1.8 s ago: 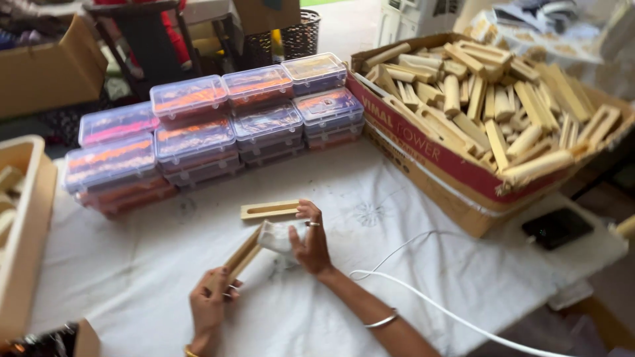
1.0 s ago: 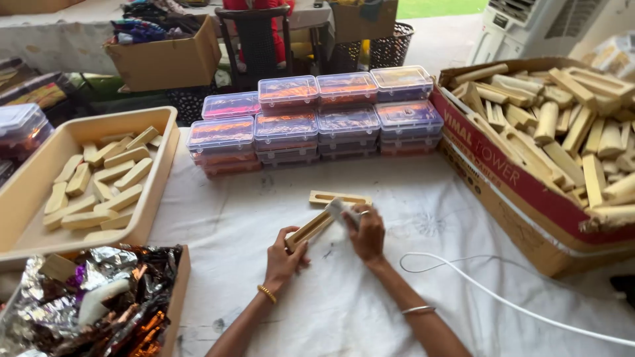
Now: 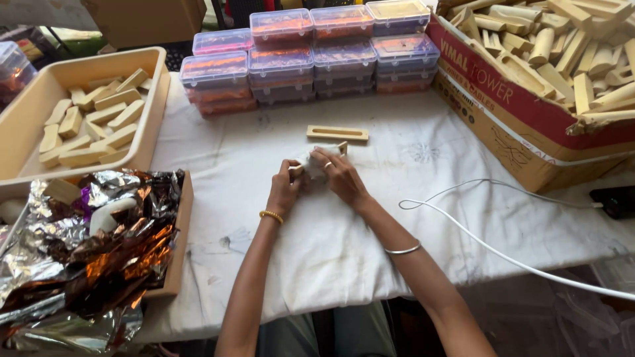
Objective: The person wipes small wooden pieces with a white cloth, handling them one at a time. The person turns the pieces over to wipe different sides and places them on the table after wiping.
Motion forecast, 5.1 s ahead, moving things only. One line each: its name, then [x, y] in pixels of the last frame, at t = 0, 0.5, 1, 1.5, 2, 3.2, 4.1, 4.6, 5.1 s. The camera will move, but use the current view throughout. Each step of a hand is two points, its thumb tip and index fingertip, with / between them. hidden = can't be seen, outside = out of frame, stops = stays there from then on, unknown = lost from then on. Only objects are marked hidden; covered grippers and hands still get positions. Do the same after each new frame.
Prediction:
white wiping cloth: [319, 163] [313, 170] [339, 163] [336, 162] [305, 171] [344, 139] [314, 174] stops
left hand: [303, 176]/[300, 167] [303, 173]/[304, 171] [302, 171]/[304, 169] [300, 169]/[304, 170] [298, 170]/[303, 171] [290, 163]/[294, 166] [303, 174]/[306, 165] [306, 177]/[308, 167] [307, 180]/[308, 170]
right hand: [326, 165]/[313, 151] [322, 169]/[314, 150] [343, 155]/[339, 148] [342, 153]/[337, 147] [312, 165]/[310, 162] [362, 134]/[367, 134] [320, 167]/[315, 161] [316, 170]/[310, 162] [313, 172]/[308, 164]

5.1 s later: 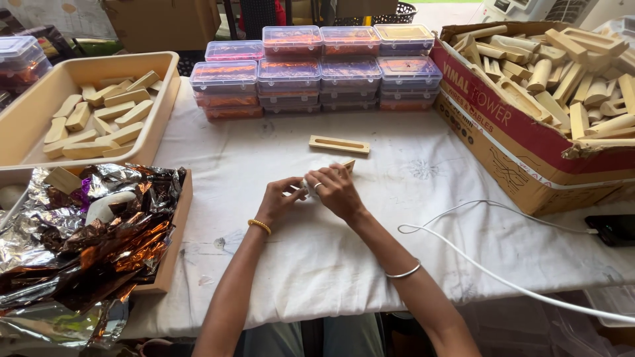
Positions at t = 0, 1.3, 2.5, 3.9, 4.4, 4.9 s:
slotted wooden piece: [327, 177] [322, 181] [321, 166] [320, 153] [331, 167] [339, 166]
white wiping cloth: [311, 186] [332, 174] [336, 151] [320, 164] [328, 156] [350, 149]
left hand: [306, 191]/[308, 181] [308, 193]/[308, 180] [310, 176]/[308, 175] [308, 185]/[310, 172] [328, 200]/[321, 177] [325, 198]/[324, 180]
right hand: [313, 183]/[308, 175] [317, 186]/[310, 179] [339, 161]/[353, 139] [320, 170]/[328, 157] [338, 164]/[343, 152] [358, 152]/[356, 151]

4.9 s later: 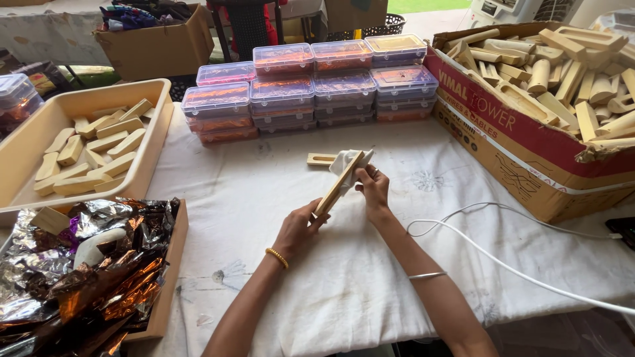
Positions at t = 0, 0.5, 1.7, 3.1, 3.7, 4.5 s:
slotted wooden piece: [338, 184] [328, 178] [323, 174] [330, 185] [331, 184] [321, 179]
white wiping cloth: [348, 167] [327, 178] [317, 183] [343, 168] [344, 164] [322, 171]
left hand: [326, 219]/[325, 200] [316, 211]/[318, 195] [308, 203]/[308, 200] [310, 213]/[304, 208] [316, 217]/[309, 208] [308, 216]/[301, 200]
right hand: [356, 169]/[355, 168] [333, 183]/[332, 179] [325, 188]/[324, 187] [351, 170]/[351, 172] [352, 169]/[352, 169] [326, 184]/[328, 175]

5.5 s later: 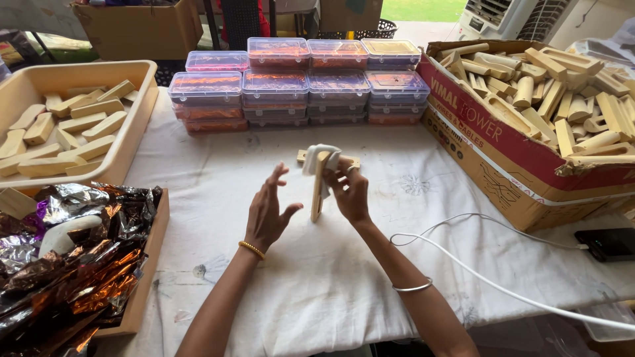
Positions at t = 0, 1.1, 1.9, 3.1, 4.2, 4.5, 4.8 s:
slotted wooden piece: [319, 185] [295, 193] [298, 195] [305, 197] [294, 194] stops
white wiping cloth: [320, 159] [305, 195] [325, 208] [324, 202] [315, 197] [294, 201] [322, 206]
left hand: [309, 211]/[283, 166] [282, 188]/[278, 166] [278, 188]/[279, 166] [292, 191]/[289, 168] [279, 186]/[273, 163] stops
right hand: [326, 171]/[328, 161] [305, 201]/[300, 194] [315, 201]/[315, 197] [328, 208]/[324, 200] [305, 212]/[310, 186] [298, 203]/[293, 187] [305, 207]/[311, 179]

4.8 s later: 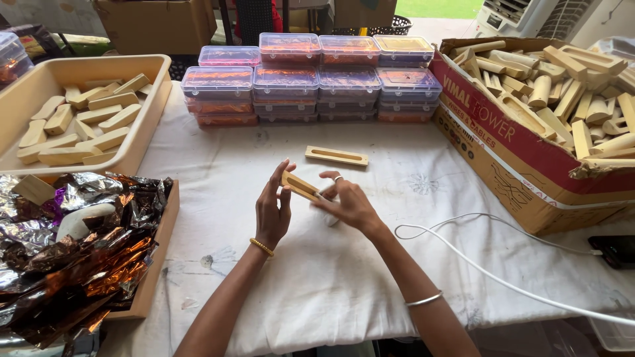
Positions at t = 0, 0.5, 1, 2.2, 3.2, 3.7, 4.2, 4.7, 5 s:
slotted wooden piece: [306, 189] [314, 193] [316, 194] [316, 191] [318, 188] [321, 189] [317, 190] [337, 193] [335, 191]
white wiping cloth: [330, 203] [318, 193] [321, 200] [317, 188] [335, 187] [343, 186] [348, 169] [350, 159] [350, 166]
left hand: [290, 185]/[285, 160] [313, 197]/[304, 168] [312, 195]/[303, 167] [307, 195]/[298, 167] [302, 191]/[294, 166] [309, 196]/[301, 170] [307, 194]/[307, 185] [330, 208]/[331, 188] [324, 207]/[326, 189]
right hand: [314, 203]/[321, 176] [317, 196]/[318, 174] [314, 195]/[315, 181] [317, 192]/[313, 176] [342, 188]/[338, 178] [347, 189]/[342, 180] [358, 173]/[359, 163] [365, 168]/[355, 158] [360, 171]/[350, 161]

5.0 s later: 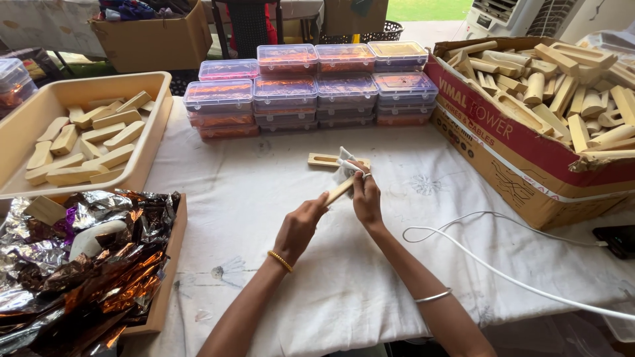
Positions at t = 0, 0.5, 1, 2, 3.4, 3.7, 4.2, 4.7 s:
slotted wooden piece: [335, 192] [321, 201] [315, 206] [318, 203] [318, 205] [317, 204] [337, 197] [318, 189]
white wiping cloth: [348, 167] [313, 198] [330, 185] [305, 200] [309, 211] [331, 183] [352, 179] [334, 191]
left hand: [325, 208]/[326, 191] [298, 200]/[297, 186] [296, 201]/[305, 182] [295, 195]/[289, 175] [306, 209]/[306, 186] [298, 206]/[306, 189] [313, 210]/[313, 205] [308, 203]/[307, 220]
right hand: [359, 171]/[348, 162] [306, 211]/[305, 192] [335, 189]/[332, 182] [299, 214]/[292, 196] [299, 222]/[295, 210] [332, 194]/[332, 182] [377, 171]/[359, 169] [348, 174]/[329, 170]

